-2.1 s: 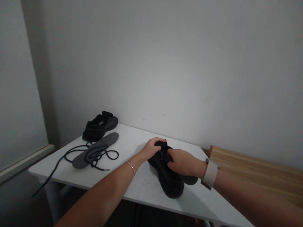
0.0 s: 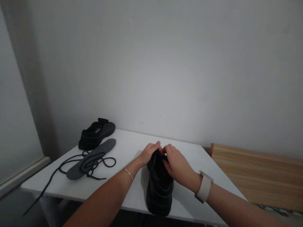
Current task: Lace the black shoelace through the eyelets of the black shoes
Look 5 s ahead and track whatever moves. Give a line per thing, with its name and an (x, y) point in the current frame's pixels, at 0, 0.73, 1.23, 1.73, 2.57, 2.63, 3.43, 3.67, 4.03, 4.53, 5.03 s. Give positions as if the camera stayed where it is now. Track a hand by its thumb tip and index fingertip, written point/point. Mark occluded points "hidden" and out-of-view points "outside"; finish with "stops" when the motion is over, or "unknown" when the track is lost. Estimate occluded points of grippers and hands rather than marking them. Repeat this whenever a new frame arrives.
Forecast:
black shoelace: (96, 164) (105, 164) (103, 159) (130, 154) (160, 142) (160, 140) (168, 153) (168, 154) (166, 153) (167, 155) (165, 153)
left hand: (161, 142)/(163, 155) (100, 167)/(105, 168) (112, 145)/(113, 145) (55, 130)/(59, 128) (83, 112)/(82, 111) (87, 110)/(87, 109) (154, 151)/(152, 152) (153, 155)/(151, 156) (151, 154)/(150, 155) stops
right hand: (167, 160)/(163, 155) (157, 173)/(155, 176) (131, 204)/(131, 213) (179, 133)/(175, 127) (242, 134)/(229, 134) (230, 130)/(224, 132) (174, 152)/(170, 147) (174, 153)/(172, 146) (173, 154)/(172, 152) (172, 158)/(171, 157) (174, 160)/(174, 160)

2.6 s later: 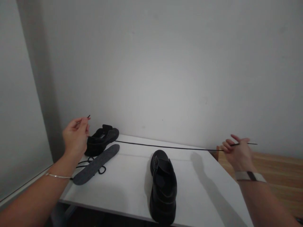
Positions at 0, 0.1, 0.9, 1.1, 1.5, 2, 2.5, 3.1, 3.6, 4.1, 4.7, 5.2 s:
black shoelace: (161, 147) (162, 145) (170, 158) (171, 158) (169, 158) (170, 160) (168, 158) (167, 153) stops
left hand: (88, 120)/(88, 120) (92, 118)/(92, 118) (156, 156)/(154, 157) (155, 160)/(154, 161) (154, 159)/(153, 160) (152, 159)/(154, 160) (151, 159)/(154, 160) (153, 159)/(155, 160) (155, 158)/(156, 160) (155, 157)/(154, 159) (156, 156)/(154, 160) (154, 159)/(155, 161)
right hand: (245, 136)/(232, 136) (233, 132)/(227, 135) (176, 157)/(172, 151) (176, 157)/(174, 150) (175, 158)/(175, 156) (175, 163)/(174, 162) (177, 165)/(177, 165) (173, 162)/(172, 163) (174, 163)/(172, 164) (173, 162)/(171, 163) stops

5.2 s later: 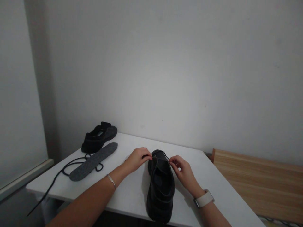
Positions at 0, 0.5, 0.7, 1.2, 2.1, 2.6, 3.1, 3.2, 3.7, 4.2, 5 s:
black shoelace: (164, 153) (163, 153) (162, 153) (162, 153) (163, 153) (142, 171) (163, 152) (166, 153) (168, 151) (166, 152) (183, 132)
left hand: (153, 158)/(153, 160) (153, 157)/(153, 159) (153, 157)/(153, 159) (154, 156)/(152, 156) (151, 158)/(154, 157) (156, 156)/(157, 158) (160, 150)/(162, 154) (165, 145)/(166, 147) (166, 138)/(162, 139) (154, 148)/(153, 148) (166, 146)/(167, 154)
right hand: (170, 162)/(169, 163) (170, 162)/(169, 163) (170, 162)/(169, 163) (169, 162)/(169, 163) (170, 161)/(168, 164) (168, 166)/(165, 162) (166, 152)/(164, 154) (166, 145)/(166, 148) (171, 142)/(170, 142) (170, 142)/(170, 144) (207, 90)/(207, 92)

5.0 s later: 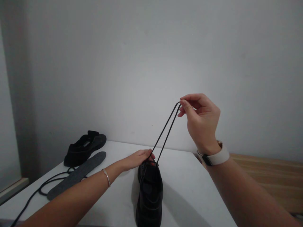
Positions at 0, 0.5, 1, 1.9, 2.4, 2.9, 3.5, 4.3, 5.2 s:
black shoelace: (163, 139) (156, 135) (150, 132) (161, 134) (152, 163) (150, 164) stops
left hand: (153, 152)/(155, 160) (162, 172)/(161, 168) (158, 174)/(160, 168) (172, 106)/(175, 110) (106, 130)/(108, 132) (132, 157)/(133, 159) (139, 165)/(141, 169) (139, 166)/(142, 169) (141, 167)/(143, 167)
right hand: (180, 101)/(181, 102) (167, 87)/(169, 90) (159, 77)/(161, 83) (183, 93)/(185, 94) (211, 144)/(210, 146) (174, 165)/(171, 164) (161, 169)/(158, 171) (160, 169)/(158, 172) (159, 169)/(156, 173)

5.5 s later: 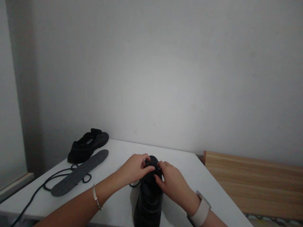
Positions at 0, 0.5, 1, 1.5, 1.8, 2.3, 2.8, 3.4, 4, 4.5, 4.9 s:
black shoelace: (154, 167) (155, 160) (161, 161) (160, 165) (155, 170) (160, 169) (153, 172) (157, 175) (156, 161) (153, 164) (152, 167)
left hand: (152, 167)/(151, 165) (148, 163)/(151, 165) (162, 118)/(160, 119) (159, 127)/(156, 129) (149, 161)/(145, 167) (148, 171)/(142, 178) (151, 170)/(147, 177) (153, 173)/(146, 182) (162, 146)/(157, 163) (127, 131)/(131, 124) (123, 147)/(124, 150)
right hand: (158, 175)/(156, 169) (159, 166)/(154, 167) (183, 120)/(186, 122) (180, 124)/(182, 125) (163, 160)/(164, 163) (162, 176)/(165, 178) (164, 183)/(168, 194) (166, 174)/(173, 184) (165, 153)/(159, 168) (192, 146)/(192, 143) (185, 161)/(182, 160)

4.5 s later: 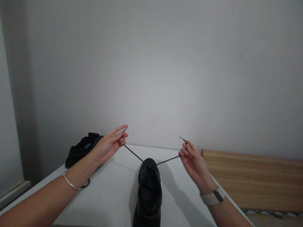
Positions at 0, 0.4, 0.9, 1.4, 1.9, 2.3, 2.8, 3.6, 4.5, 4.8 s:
black shoelace: (150, 165) (150, 168) (151, 170) (151, 170) (150, 169) (156, 167) (158, 159) (153, 163) (151, 172) (151, 172)
left hand: (124, 133)/(127, 127) (120, 150)/(122, 152) (141, 172)/(143, 176) (141, 171)/(144, 176) (144, 176)/(147, 177) (152, 156)/(152, 159) (166, 143)/(164, 145) (148, 144)/(148, 145) (140, 174)/(141, 178) (139, 175)/(140, 180)
right hand: (187, 145)/(187, 142) (182, 160)/(179, 159) (161, 174)/(160, 176) (159, 174)/(157, 176) (157, 178)/(151, 177) (156, 159)/(153, 162) (163, 137)/(163, 137) (175, 146)/(173, 148) (162, 177)/(158, 180) (161, 174)/(158, 178)

